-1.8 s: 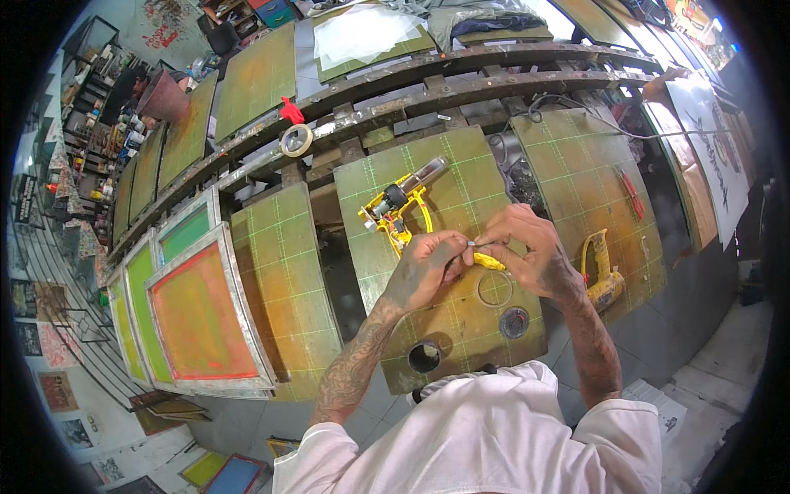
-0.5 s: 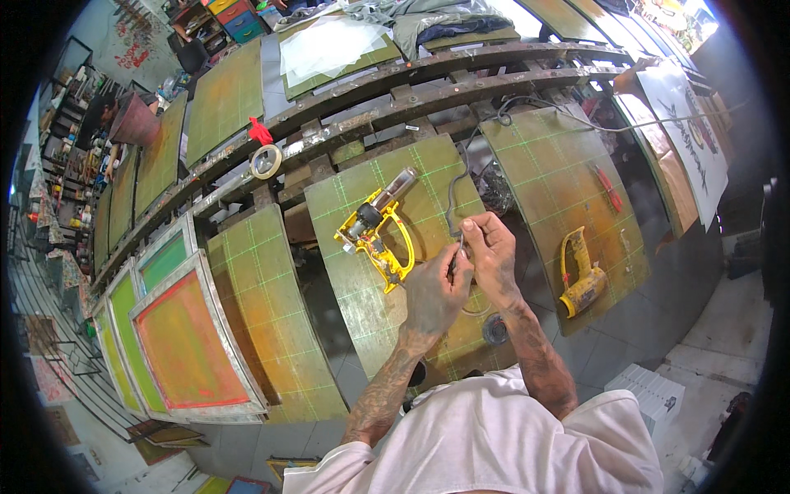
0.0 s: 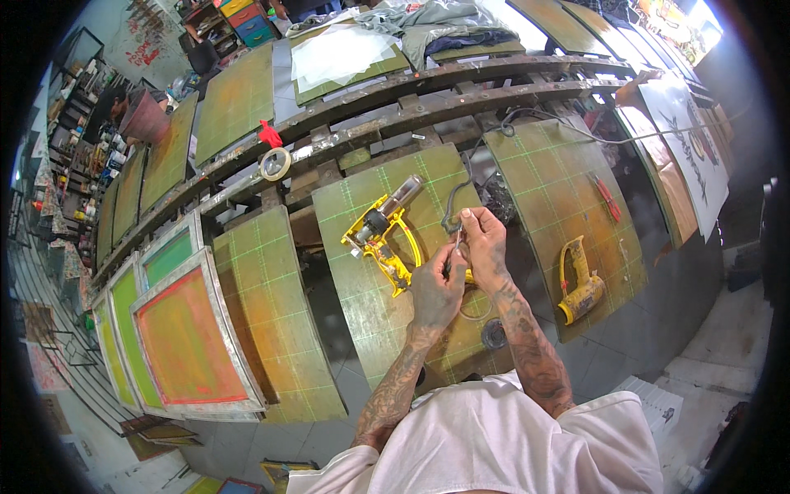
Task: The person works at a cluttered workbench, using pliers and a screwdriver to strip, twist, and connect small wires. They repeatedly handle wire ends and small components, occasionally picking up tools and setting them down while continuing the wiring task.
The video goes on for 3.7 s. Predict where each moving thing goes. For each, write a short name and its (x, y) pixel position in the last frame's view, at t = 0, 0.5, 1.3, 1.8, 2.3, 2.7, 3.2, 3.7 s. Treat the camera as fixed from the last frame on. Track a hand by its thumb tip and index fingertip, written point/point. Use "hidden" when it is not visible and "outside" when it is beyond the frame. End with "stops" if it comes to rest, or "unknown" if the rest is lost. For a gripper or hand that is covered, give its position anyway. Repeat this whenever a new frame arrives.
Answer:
dark grey power cord with exposed wire ends: (453, 228) (462, 223) (472, 217) (484, 236) (486, 271) (479, 276) (488, 282) (500, 276)
left hand: (458, 253)/(458, 249) (441, 245)/(462, 247) (451, 244)/(455, 227) (464, 259)/(462, 242) (485, 293)/(481, 282) (468, 293)/(462, 291) (487, 297)/(480, 287) (492, 294)/(480, 293)
right hand: (464, 211)/(458, 220) (475, 208)/(464, 212) (495, 217)/(480, 214) (507, 240)/(496, 233) (490, 283)/(485, 271) (475, 303)/(467, 282) (492, 294)/(488, 286) (506, 292)/(501, 290)

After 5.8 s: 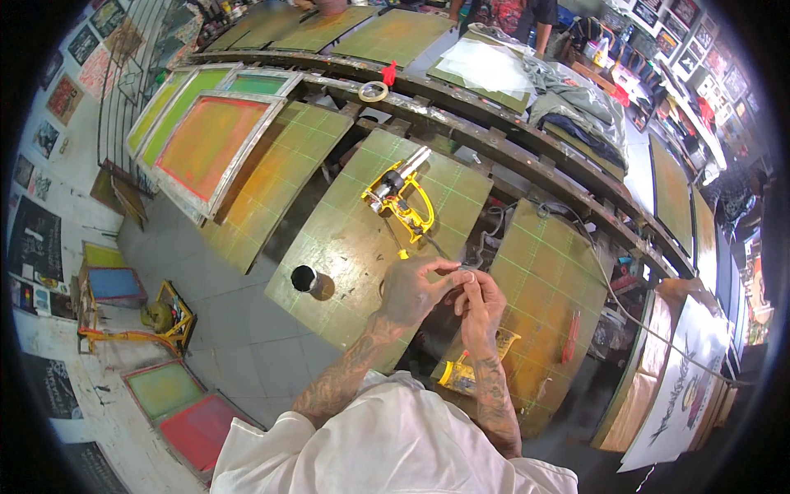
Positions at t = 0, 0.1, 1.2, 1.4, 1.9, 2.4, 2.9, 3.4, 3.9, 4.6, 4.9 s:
dark grey power cord with exposed wire ends: (467, 268) (459, 266) (468, 273) (446, 275) (473, 264) (483, 255) (487, 262) (496, 273) (483, 272) (483, 287) (479, 298)
left hand: (465, 277)/(454, 268) (457, 274)/(450, 268) (469, 275)/(463, 290) (477, 278)/(467, 297) (471, 267)/(472, 282) (476, 266)/(475, 281) (474, 270)/(468, 287) (487, 285)/(486, 274) (479, 279)/(479, 277) (466, 295)/(461, 294) (462, 292)/(458, 291)
right hand: (471, 277)/(460, 273) (464, 274)/(456, 273) (480, 262)/(480, 278) (481, 273)/(480, 284) (480, 260)/(480, 276) (494, 232)/(497, 247) (502, 237)/(497, 257) (513, 252)/(501, 270) (489, 276)/(487, 271) (499, 295)/(500, 297) (496, 313)/(495, 313)

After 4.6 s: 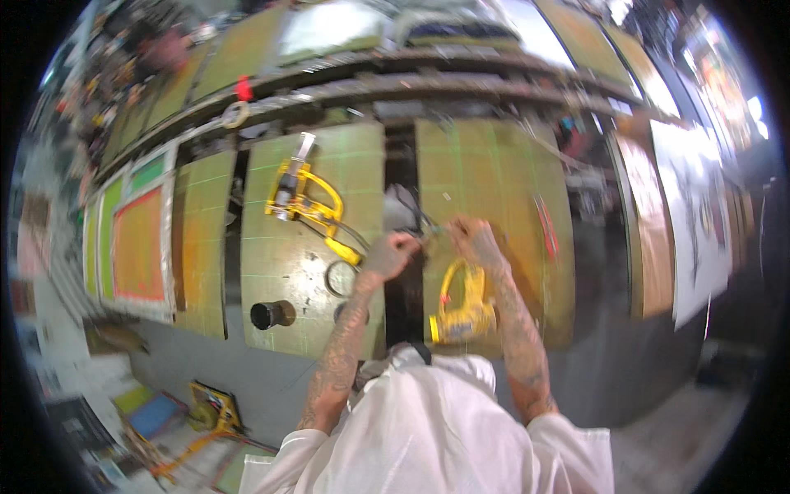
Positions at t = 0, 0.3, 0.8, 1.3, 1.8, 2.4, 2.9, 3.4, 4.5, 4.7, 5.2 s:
dark grey power cord with exposed wire ends: (430, 228) (431, 242) (430, 246) (391, 244) (412, 243) (391, 259) (375, 256) (383, 250) (380, 222) (373, 217) (375, 217)
left hand: (417, 245)/(414, 247) (411, 245)/(408, 246) (400, 237)/(401, 236) (395, 246)/(395, 246) (391, 255)/(391, 248) (314, 262)/(314, 258) (353, 271)/(354, 270) (341, 302)/(348, 299) (376, 218)/(376, 217) (365, 211)/(369, 216) (369, 217)/(375, 223)
right hand: (449, 229)/(452, 230) (456, 247)/(456, 247) (456, 256)/(458, 254) (401, 261)/(398, 239) (408, 268)/(411, 256) (399, 280)/(401, 266) (382, 270)/(383, 260) (396, 254)/(396, 242) (384, 234)/(386, 227) (376, 227)/(379, 220) (375, 219)/(380, 217)

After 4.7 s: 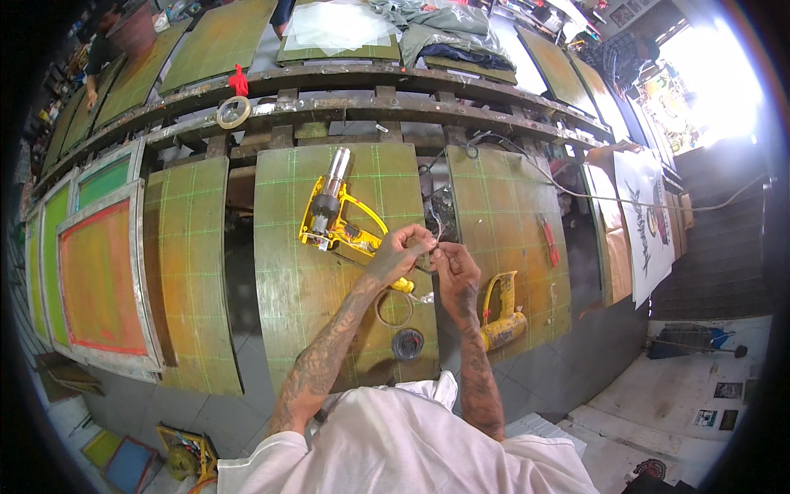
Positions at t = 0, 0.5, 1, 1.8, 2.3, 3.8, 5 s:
dark grey power cord with exposed wire ends: (436, 245) (437, 244) (433, 238) (431, 244) (425, 249) (427, 253) (442, 262)
left hand: (433, 239)/(431, 243) (429, 244)/(432, 249) (430, 244)/(435, 251) (431, 245)/(438, 255) (422, 253)/(430, 266) (423, 242)/(419, 254) (434, 256)/(433, 253)
right hand: (438, 253)/(438, 247) (441, 246)/(442, 244) (442, 242)/(440, 242) (443, 246)/(438, 249) (434, 259)/(429, 261) (433, 259)/(440, 252) (449, 269)/(455, 275)

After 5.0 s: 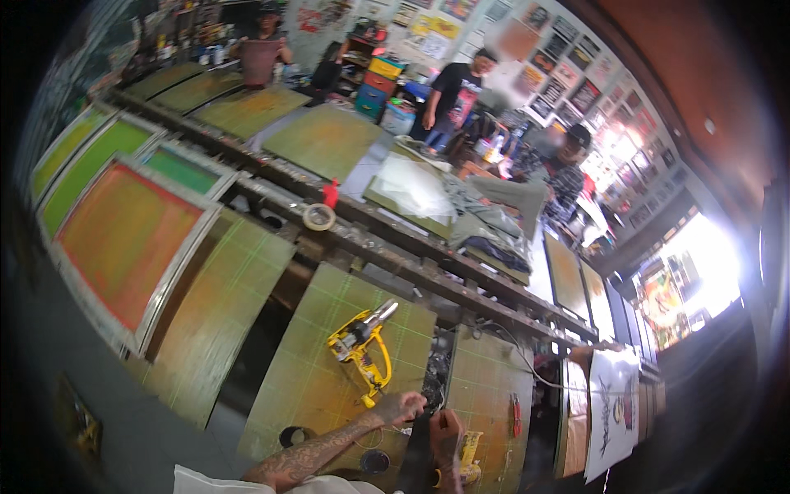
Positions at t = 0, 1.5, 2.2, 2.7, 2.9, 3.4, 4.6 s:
dark grey power cord with exposed wire ends: (432, 410) (423, 398) (378, 412) (353, 411) (352, 417) (364, 422) (392, 428)
left hand: (427, 403)/(425, 402) (408, 401)/(412, 401) (401, 410)/(396, 408) (375, 430)/(367, 440) (378, 439)/(373, 448) (406, 443)/(394, 454) (424, 441)/(419, 454)
right hand: (437, 416)/(439, 422) (452, 385)/(447, 384) (409, 417)/(410, 418) (382, 443)/(380, 438) (387, 448)/(384, 444) (408, 449)/(406, 445) (423, 438)/(423, 447)

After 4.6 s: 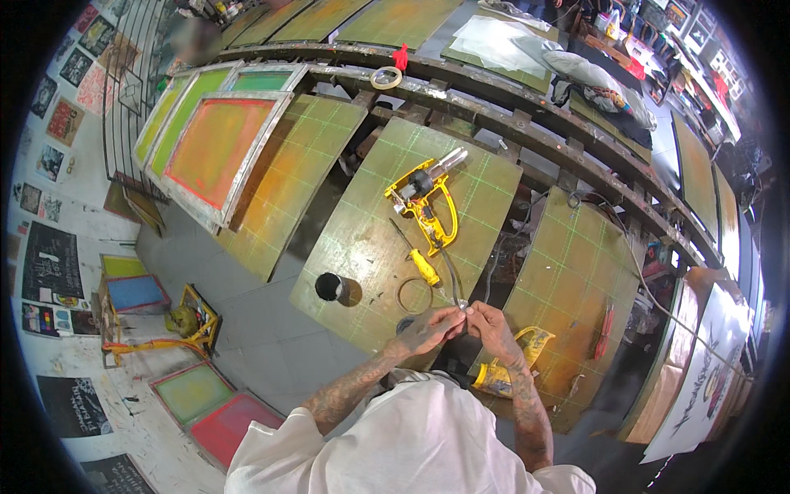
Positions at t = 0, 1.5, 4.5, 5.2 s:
dark grey power cord with exposed wire ends: (460, 300) (486, 291) stops
left hand: (464, 313)/(458, 331) (357, 184)/(349, 192) (339, 179)/(345, 181) (353, 185)/(344, 194)
right hand: (469, 311)/(467, 323) (586, 280)/(594, 262) (570, 276)/(587, 260) (577, 277)/(591, 260)

